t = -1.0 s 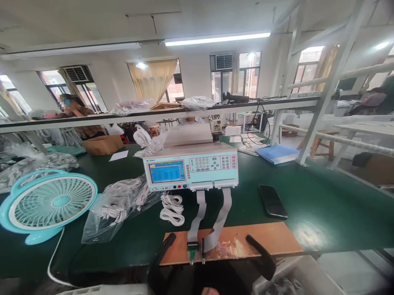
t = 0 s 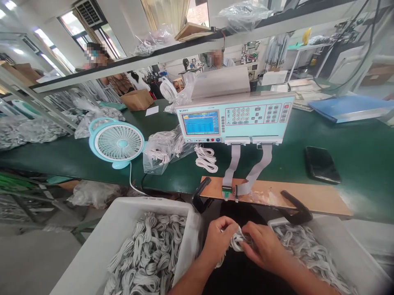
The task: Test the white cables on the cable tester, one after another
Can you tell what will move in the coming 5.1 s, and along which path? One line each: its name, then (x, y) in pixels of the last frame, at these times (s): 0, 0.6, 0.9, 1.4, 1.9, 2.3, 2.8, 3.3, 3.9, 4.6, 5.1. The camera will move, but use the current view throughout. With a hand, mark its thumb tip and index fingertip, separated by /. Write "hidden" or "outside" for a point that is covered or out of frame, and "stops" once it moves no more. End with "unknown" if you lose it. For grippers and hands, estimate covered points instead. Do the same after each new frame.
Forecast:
coiled white cable: (238, 240) (236, 224) (237, 222) (238, 221) (236, 220) (235, 218) (235, 214) (237, 231) hidden hidden hidden
coiled white cable: (220, 260) (221, 243) (221, 243) (216, 235) (221, 234) (223, 232) (225, 238) (227, 245) (247, 247) (238, 243) (243, 228)
left hand: (237, 224)/(237, 231) (232, 215)/(233, 212) (230, 217)/(232, 210) (230, 204)/(231, 215) (226, 200)/(226, 213) (227, 200)/(231, 208) (228, 197)/(226, 209) (232, 204)/(233, 213) (240, 221)/(240, 221) (246, 251)/(241, 226) (238, 217)/(236, 216)
right hand: (244, 239)/(243, 237) (237, 209)/(236, 212) (236, 207)/(236, 211) (234, 205)/(236, 210) (235, 206)/(236, 210) (234, 208)/(234, 207) unknown

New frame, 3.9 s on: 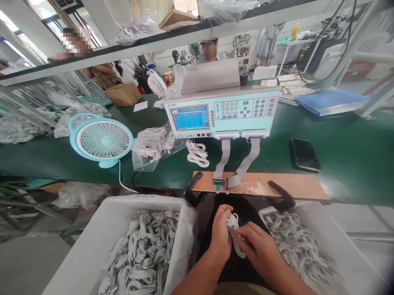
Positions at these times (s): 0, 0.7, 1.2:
coiled white cable: (236, 234) (228, 231) (232, 218)
left hand: (230, 212)/(230, 212) (235, 239)/(230, 216) (227, 208)/(226, 208)
right hand: (239, 237)/(236, 236) (236, 231)/(232, 233) (230, 200)/(232, 205)

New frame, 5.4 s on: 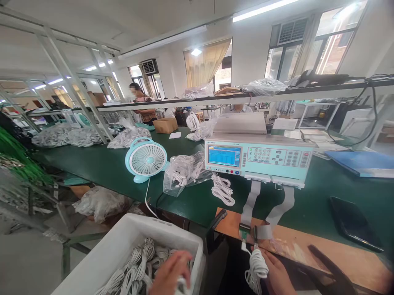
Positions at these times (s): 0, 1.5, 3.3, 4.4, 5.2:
coiled white cable: hidden outside outside (260, 272) (257, 270)
coiled white cable: hidden outside outside (241, 289) (240, 279)
left hand: (198, 253)/(204, 263) (262, 253)/(268, 281) (268, 275)/(262, 289) (253, 253)/(252, 258) (246, 245)/(248, 259)

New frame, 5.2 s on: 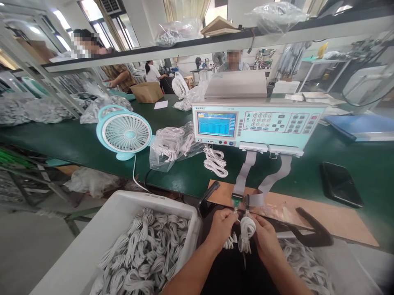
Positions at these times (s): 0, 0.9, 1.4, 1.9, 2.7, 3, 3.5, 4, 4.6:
coiled white cable: (230, 241) (234, 243) (235, 239) (243, 266) (259, 277) (253, 256) (252, 239) (249, 238) (247, 235)
left hand: (238, 213)/(238, 224) (241, 209)/(240, 221) (240, 207)/(238, 219) (241, 217)/(246, 229) (258, 244)/(254, 238) (257, 247)/(251, 246) (244, 227)/(245, 231) (243, 221)/(242, 229) (238, 213)/(239, 226)

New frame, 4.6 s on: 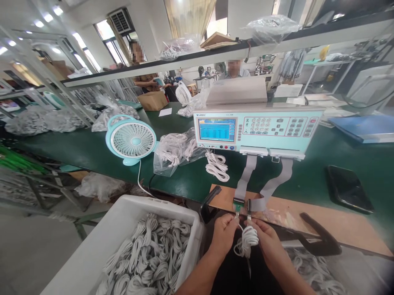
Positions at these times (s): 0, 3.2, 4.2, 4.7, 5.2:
coiled white cable: hidden (246, 236) outside (249, 280) (241, 264)
coiled white cable: hidden (234, 235) (240, 290) (237, 285) (234, 280)
left hand: (239, 218)/(240, 231) (243, 246)/(244, 219) (251, 261)/(250, 245) unknown
right hand: (247, 221)/(244, 222) (253, 221)/(248, 226) outside unknown

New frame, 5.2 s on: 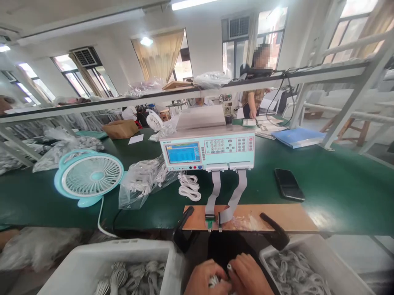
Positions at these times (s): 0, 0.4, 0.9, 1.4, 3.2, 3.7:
coiled white cable: (215, 282) (227, 267) (223, 256) (222, 253) (220, 248) (226, 255)
coiled white cable: outside outside (201, 290) (194, 287) (209, 261) hidden
left hand: (229, 285)/(228, 288) (221, 252)/(223, 255) (212, 251)/(217, 248) (213, 240)/(215, 251) (212, 228)/(212, 242) (221, 240)/(222, 252)
right hand: (233, 268)/(231, 274) (223, 240)/(221, 249) (218, 235)/(218, 242) (216, 234)/(217, 238) (219, 234)/(217, 236) unknown

